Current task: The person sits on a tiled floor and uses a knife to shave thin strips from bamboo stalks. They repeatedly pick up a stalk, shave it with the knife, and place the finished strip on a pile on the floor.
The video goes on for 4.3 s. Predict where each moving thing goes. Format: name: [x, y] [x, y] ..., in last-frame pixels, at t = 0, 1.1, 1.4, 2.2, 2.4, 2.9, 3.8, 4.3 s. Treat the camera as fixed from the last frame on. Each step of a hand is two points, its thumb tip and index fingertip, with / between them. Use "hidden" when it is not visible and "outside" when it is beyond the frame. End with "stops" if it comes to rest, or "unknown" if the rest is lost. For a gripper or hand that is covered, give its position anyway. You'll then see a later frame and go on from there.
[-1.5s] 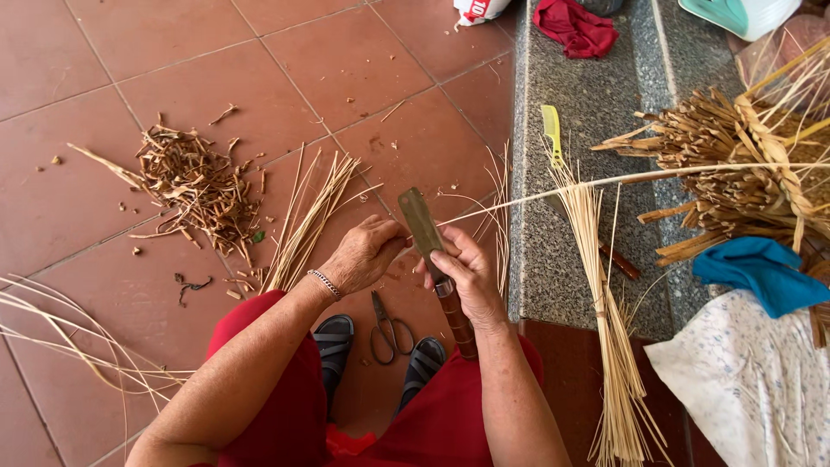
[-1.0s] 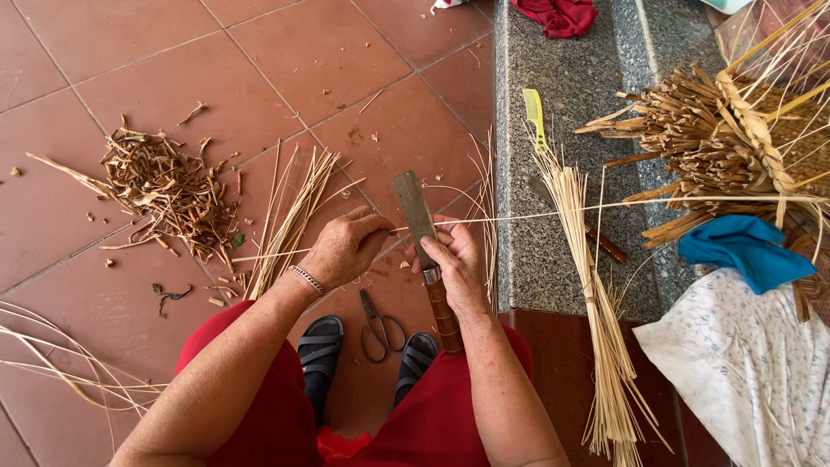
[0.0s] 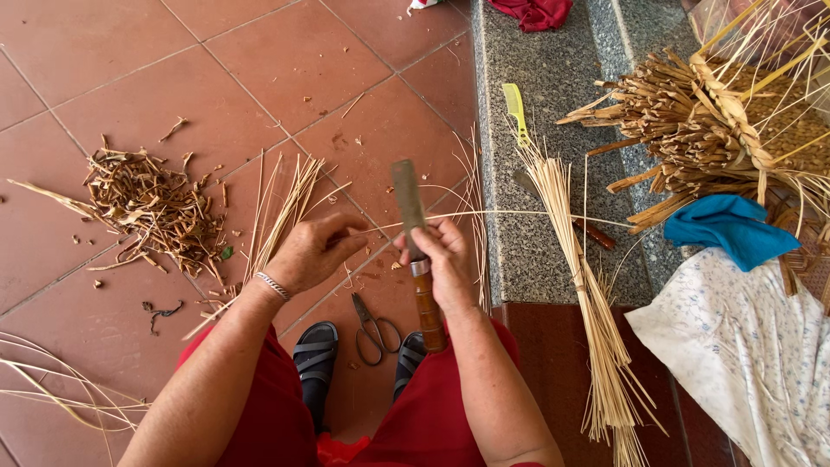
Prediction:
wooden-handled knife: [419, 254] [475, 248] [485, 247] [518, 216] [517, 213] [502, 227] [472, 240] [464, 241]
thin bamboo strip: [402, 223] [301, 236] [257, 236] [31, 424] [69, 413] hidden hidden hidden
left hand: [360, 241]/[361, 227] [290, 242]/[293, 234] [248, 244]/[251, 239] [41, 411]/[34, 413] [66, 401]/[19, 425] [246, 332]/[245, 330] [240, 339]/[243, 335] [150, 356]/[155, 361]
right hand: [417, 229]/[414, 225] [482, 222]/[480, 219] [494, 220]/[493, 219] [518, 195]/[508, 187] [516, 192]/[507, 185] [499, 199]/[489, 190] [471, 210]/[466, 196] [465, 209]/[462, 194]

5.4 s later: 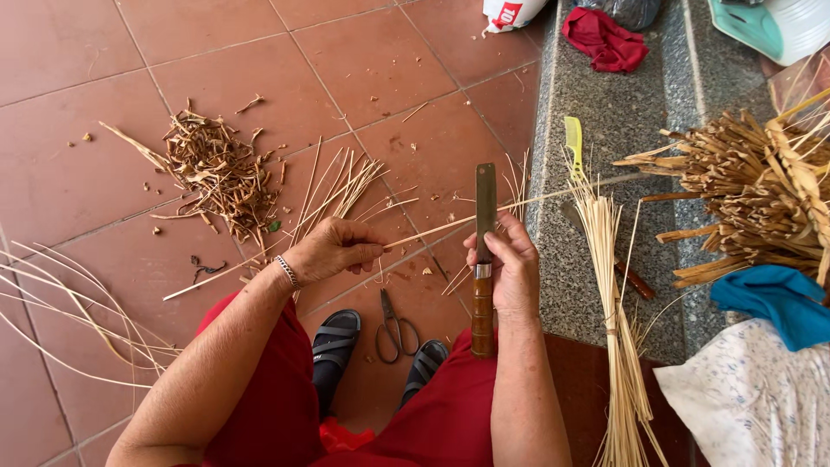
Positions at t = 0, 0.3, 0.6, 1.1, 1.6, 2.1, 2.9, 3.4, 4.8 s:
wooden-handled knife: [484, 261] [436, 270] [417, 277] [450, 263] [453, 258] [447, 256] [474, 254] [436, 258] [471, 256]
thin bamboo strip: [512, 205] [525, 192] [540, 179] [509, 213] [518, 217] [513, 215] [473, 222] [424, 228] [347, 231]
left hand: [378, 251]/[387, 248] [391, 248]/[396, 248] [395, 250]/[397, 242] [368, 253]/[369, 250] [362, 243]/[367, 222] [378, 234]/[373, 233] [333, 229]/[333, 225] [387, 235]/[385, 233] [347, 235]/[347, 233]
right hand: [488, 235]/[487, 211] [431, 249]/[428, 233] [411, 256]/[405, 241] [452, 239]/[447, 232] [456, 232]/[453, 226] [453, 233]/[447, 225] [483, 229]/[481, 224] [438, 233]/[435, 227] [478, 231]/[476, 229]

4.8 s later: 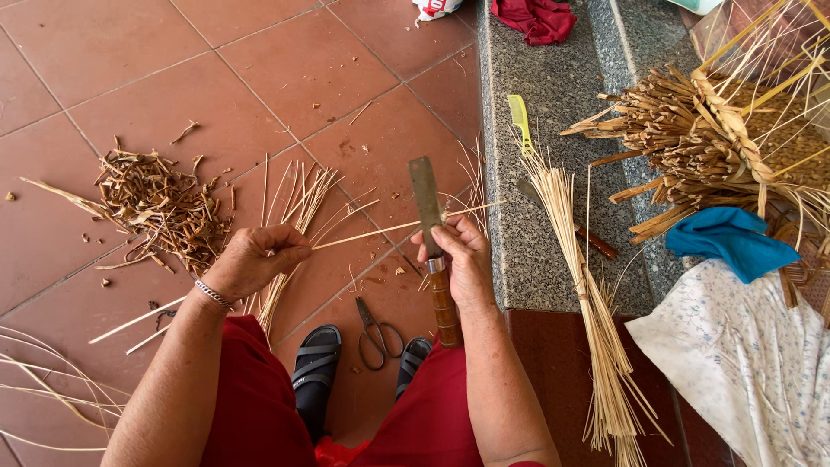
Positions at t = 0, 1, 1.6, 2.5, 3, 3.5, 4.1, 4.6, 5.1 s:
wooden-handled knife: [434, 252] [403, 272] [498, 241] [406, 271] [425, 262] [438, 255] [396, 266] [421, 257] [424, 256]
thin bamboo strip: [305, 250] [334, 241] [464, 218] [473, 207] [518, 200] [504, 205] [446, 209] [412, 228] [363, 241]
left hand: [306, 254]/[307, 251] [336, 243]/[339, 241] [291, 265]/[297, 265] [353, 263]/[354, 266] [320, 263]/[320, 267] [308, 262]/[307, 265] [364, 248]/[362, 247] [346, 253]/[345, 253] [330, 253]/[333, 246]
right hand: [436, 226]/[434, 224] [398, 254]/[392, 223] [511, 214]/[512, 204] [404, 249]/[400, 242] [428, 239]/[423, 233] [439, 230]/[437, 228] [392, 244]/[392, 239] [418, 234]/[417, 231] [427, 231]/[426, 228]

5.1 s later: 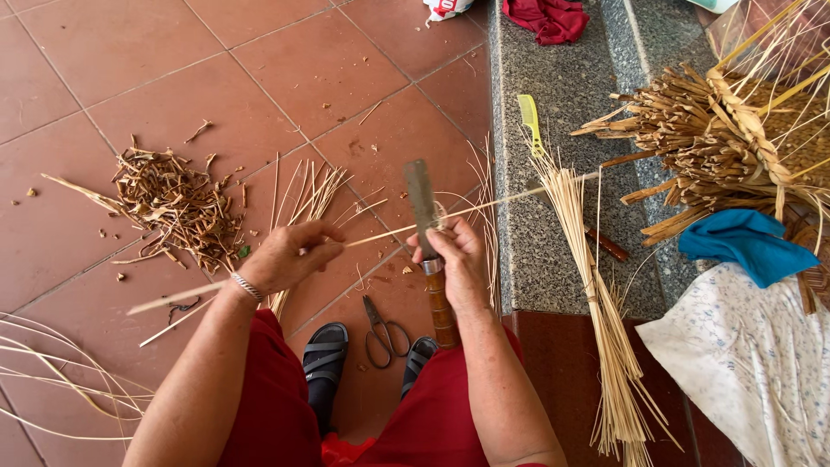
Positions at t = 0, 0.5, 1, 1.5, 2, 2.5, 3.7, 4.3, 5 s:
wooden-handled knife: [431, 254] [424, 257] [442, 255] [469, 252] [453, 257] [465, 247] [417, 266] [440, 255] [417, 265]
thin bamboo strip: [370, 239] [322, 255] [291, 261] [250, 269] [261, 266] [322, 206] [555, 161] [419, 223] [367, 242]
left hand: [337, 250]/[341, 244] [352, 248]/[349, 248] [332, 255]/[332, 252] [305, 257]/[306, 255] [318, 248]/[317, 244] [390, 266]/[380, 255] [374, 245]/[380, 240] [347, 244]/[347, 241] [360, 247]/[359, 247]
right hand: [433, 230]/[433, 227] [423, 232]/[424, 228] [443, 229]/[445, 224] [475, 228]/[476, 225] [459, 233]/[457, 211] [476, 216]/[476, 202] [413, 242]/[410, 226] [441, 230]/[442, 222] [416, 240]/[415, 232]

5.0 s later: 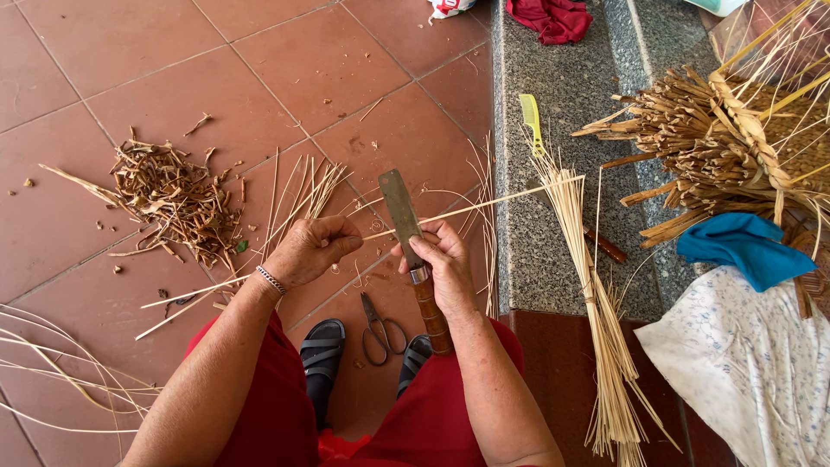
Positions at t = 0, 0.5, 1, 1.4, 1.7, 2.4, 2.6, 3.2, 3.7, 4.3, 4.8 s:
wooden-handled knife: [415, 262] [423, 257] [439, 251] [439, 252] [454, 251] [457, 257] [408, 269] [417, 268] [435, 258] [393, 274] [444, 252]
thin bamboo strip: [366, 239] [360, 243] [317, 252] [304, 257] [287, 259] [325, 240] [351, 252] [428, 219] [420, 223] [452, 220] [420, 223]
left hand: [358, 243]/[357, 243] [358, 247]/[358, 246] [344, 246]/[344, 246] [348, 249]/[348, 246] [333, 250]/[333, 247] [340, 239]/[343, 238] [369, 247]/[373, 245] [362, 248]/[368, 244] [347, 249]/[350, 249] [367, 242]/[369, 239] [351, 246]/[354, 241]
right hand: [415, 237]/[414, 229] [422, 232]/[420, 225] [441, 225]/[441, 219] [441, 226]/[441, 219] [460, 225]/[460, 218] [459, 234]/[460, 207] [403, 245]/[399, 229] [413, 245]/[406, 235] [435, 231]/[431, 223] [389, 252]/[385, 233] [447, 226]/[445, 222]

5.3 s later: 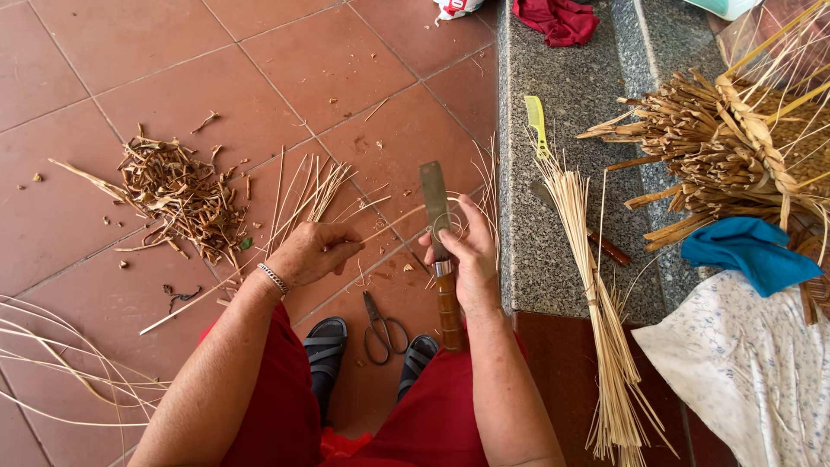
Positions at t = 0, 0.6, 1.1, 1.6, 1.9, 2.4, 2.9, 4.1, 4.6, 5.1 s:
wooden-handled knife: [441, 257] [409, 273] [470, 250] [532, 230] [543, 223] [520, 254] [496, 259] [434, 272] [422, 272] [453, 257]
thin bamboo strip: [415, 210] [543, 176] [282, 154] [78, 392] [134, 394] hidden hidden hidden hidden hidden
flat bamboo strip: [258, 261] [258, 261] [258, 261] [258, 261] [258, 261] [258, 261] [272, 271] [479, 195] [479, 191] [497, 201]
left hand: [356, 247]/[358, 247] [376, 250]/[380, 253] [240, 219]/[244, 215] [118, 396]/[121, 398] [166, 413]/[166, 416] [227, 327]/[223, 319] [241, 311]/[255, 297] [379, 256]/[380, 251] [379, 257]/[378, 256] [338, 260]/[339, 257]
right hand: [448, 231]/[463, 198] [400, 246]/[394, 235] [478, 218]/[479, 212] [532, 205]/[530, 199] [542, 200]/[534, 194] [519, 227]/[511, 216] [493, 228]/[489, 216] [431, 250]/[423, 227] [418, 251]/[416, 238] [454, 233]/[454, 218]

